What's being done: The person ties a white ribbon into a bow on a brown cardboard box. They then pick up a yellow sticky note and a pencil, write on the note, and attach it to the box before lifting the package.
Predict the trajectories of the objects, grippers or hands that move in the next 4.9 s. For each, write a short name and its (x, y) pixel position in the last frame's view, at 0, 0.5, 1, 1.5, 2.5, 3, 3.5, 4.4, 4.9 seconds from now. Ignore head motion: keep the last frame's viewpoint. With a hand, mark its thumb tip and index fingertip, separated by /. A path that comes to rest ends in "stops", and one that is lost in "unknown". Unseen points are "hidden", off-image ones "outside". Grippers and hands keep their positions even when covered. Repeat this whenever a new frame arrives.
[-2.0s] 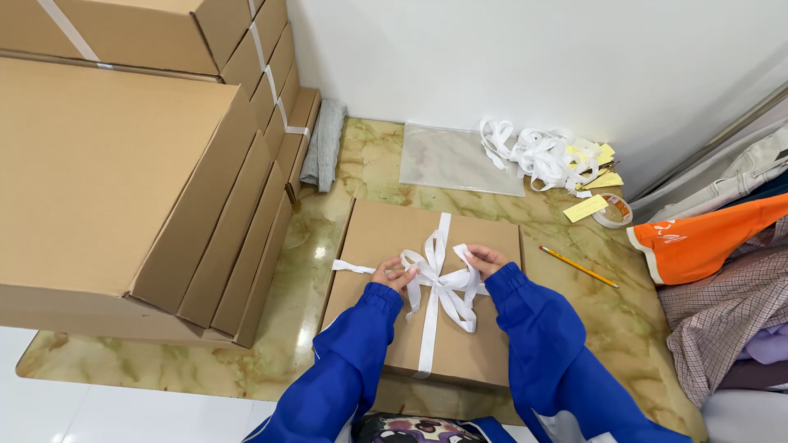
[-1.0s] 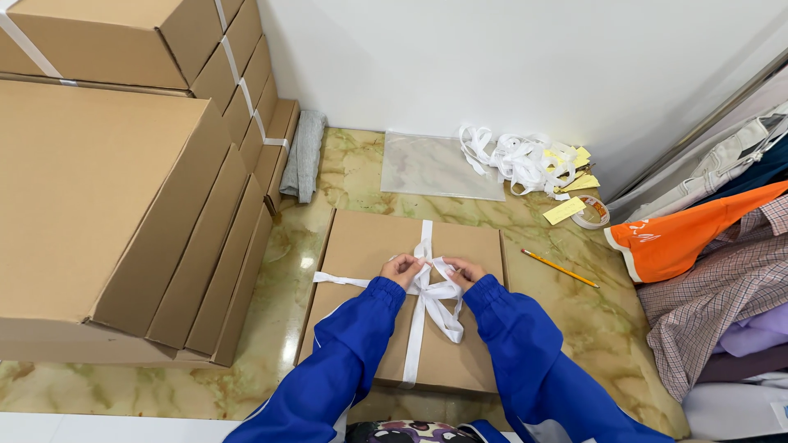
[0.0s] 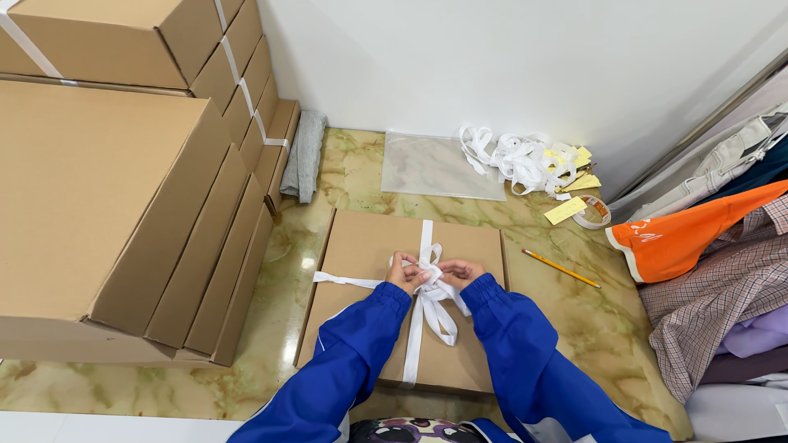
left hand: (430, 272)/(415, 260) (428, 277)/(411, 255) (422, 279)/(426, 268) (428, 284)/(424, 276) (419, 267)/(418, 268) (380, 290)/(376, 294) (393, 286)/(369, 279) (425, 295)/(424, 285) (429, 298)/(430, 294)
right hand: (433, 275)/(434, 264) (434, 260)/(432, 257) (438, 273)/(439, 273) (435, 277)/(434, 279) (429, 282)/(427, 285) (448, 290)/(446, 290) (449, 291)/(445, 291) (441, 294)/(446, 287) (453, 289)/(456, 286)

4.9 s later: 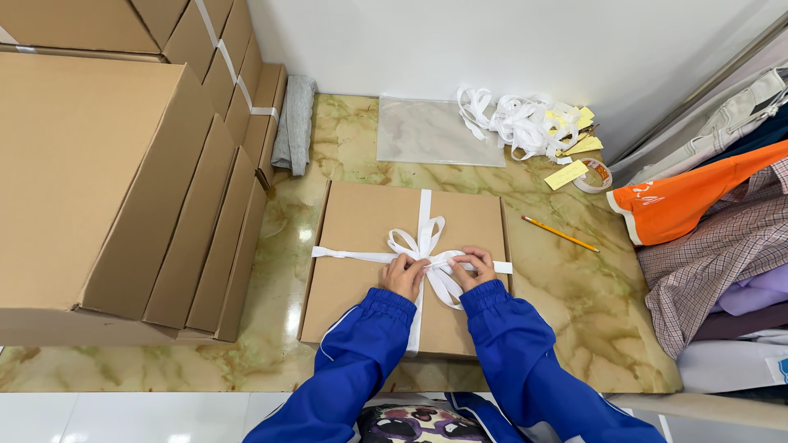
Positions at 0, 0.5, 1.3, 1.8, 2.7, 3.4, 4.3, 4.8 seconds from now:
left hand: (426, 269)/(428, 265) (431, 270)/(426, 257) (413, 258)/(407, 253) (399, 252)/(394, 252) (408, 271)/(406, 273) (397, 250)/(388, 250) (408, 270)/(406, 269) (391, 264)/(389, 262)
right hand: (450, 260)/(454, 256) (470, 257)/(472, 253) (450, 268)/(455, 253) (448, 255)/(452, 250) (451, 256)/(455, 251) (447, 259)/(451, 254) (451, 265)/(455, 262) (464, 266)/(466, 260)

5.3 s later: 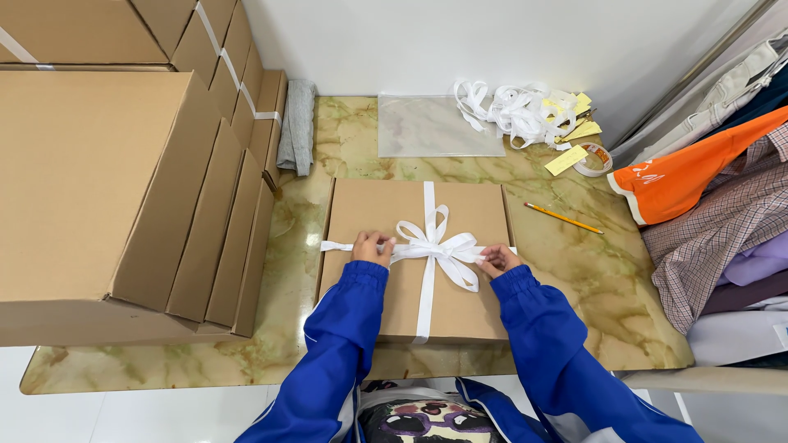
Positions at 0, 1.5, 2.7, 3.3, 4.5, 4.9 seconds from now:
white ribbon: (433, 250) (435, 249) (429, 247) (434, 247) (422, 247) (418, 242)
left hand: (394, 239)/(388, 239) (411, 243)/(406, 247) (396, 245)/(385, 237) (431, 252)/(429, 252) (396, 260)/(395, 268) (384, 249)/(382, 229)
right hand: (476, 259)/(482, 251) (455, 246)/(456, 247) (454, 244)/(458, 242) (457, 246)/(459, 246) (481, 256)/(486, 242) (504, 264)/(522, 245)

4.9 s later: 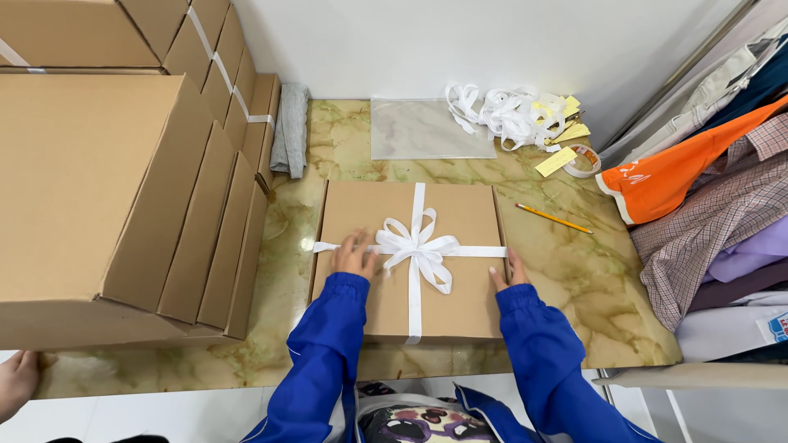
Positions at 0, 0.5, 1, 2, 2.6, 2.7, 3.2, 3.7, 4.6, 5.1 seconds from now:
brown cardboard box: (411, 258) (410, 261) (406, 256) (393, 247) stops
yellow pencil: (554, 218) (554, 218) (554, 218) (536, 229) (592, 159) (583, 152) (589, 124) (584, 126) (593, 117) (587, 158)
yellow sticky note: (571, 132) (571, 132) (571, 132) (571, 132) (571, 132) (571, 132) (571, 132) (566, 129) (561, 125) (544, 169)
left hand: (374, 253)/(372, 233) (333, 253)/(311, 239) (328, 255)/(313, 257) (452, 215)/(458, 214) (476, 159)/(466, 154) (466, 147)/(461, 148) (464, 140)/(460, 148) (467, 142)/(464, 152) (470, 145)/(464, 157) (526, 172)/(516, 160)
right hand: (493, 266)/(510, 248) (498, 262)/(513, 250) (495, 251)/(501, 242) (544, 243)/(545, 230) (582, 145)/(571, 150) (569, 147)/(570, 144) (572, 131)/(587, 123) (566, 132)/(583, 124) (580, 114)/(592, 117) (566, 149)/(584, 158)

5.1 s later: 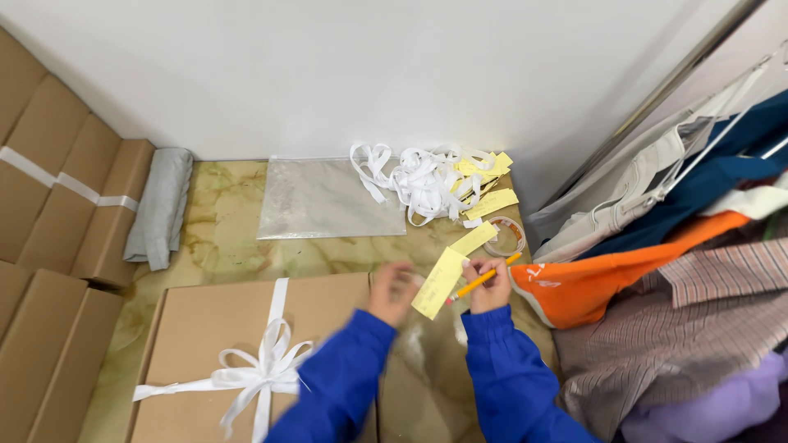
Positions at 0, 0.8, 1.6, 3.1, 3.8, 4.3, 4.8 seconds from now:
yellow pencil: (484, 278) (374, 397) (316, 428) outside outside outside outside
yellow sticky note: (438, 283) (357, 362) (289, 392) (270, 395) (255, 438) (261, 423) (252, 440)
left hand: (418, 283)/(409, 265) (333, 413)/(346, 407) (209, 433)/(217, 417) outside/(137, 435) outside outside outside
right hand: (463, 260)/(484, 273) (348, 379)/(366, 370) (283, 406)/(309, 403) (277, 420)/(300, 439) outside outside outside

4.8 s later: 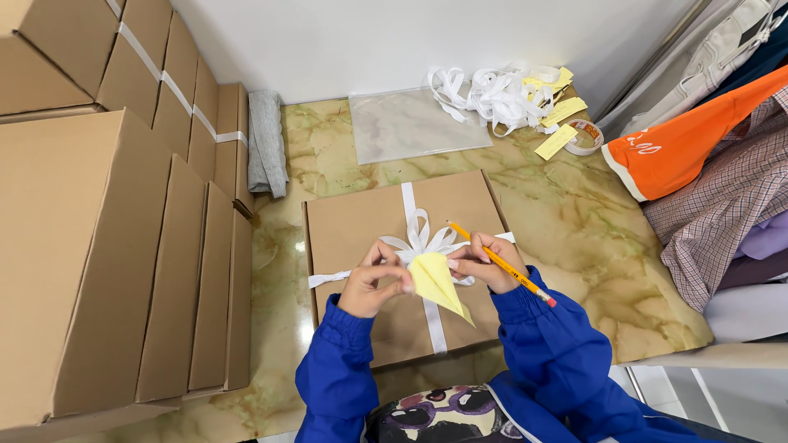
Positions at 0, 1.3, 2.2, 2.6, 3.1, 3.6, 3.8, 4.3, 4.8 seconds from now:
yellow pencil: (502, 263) (538, 254) (521, 272) (511, 276) (498, 275) (490, 278) (492, 280) (496, 281) (499, 281)
yellow sticky note: (436, 283) (474, 290) (456, 301) (449, 300) stops
left hand: (412, 285)/(411, 282) (448, 288)/(441, 291) (444, 297)/(438, 291) (454, 311)/(440, 295) stops
right hand: (450, 263)/(481, 261) (540, 225)/(491, 233) (457, 270)/(467, 285) (453, 275)/(467, 289) (450, 282)/(462, 292) (446, 285)/(458, 293) (444, 281)/(456, 292) (450, 281)/(459, 291) (441, 283)/(455, 288)

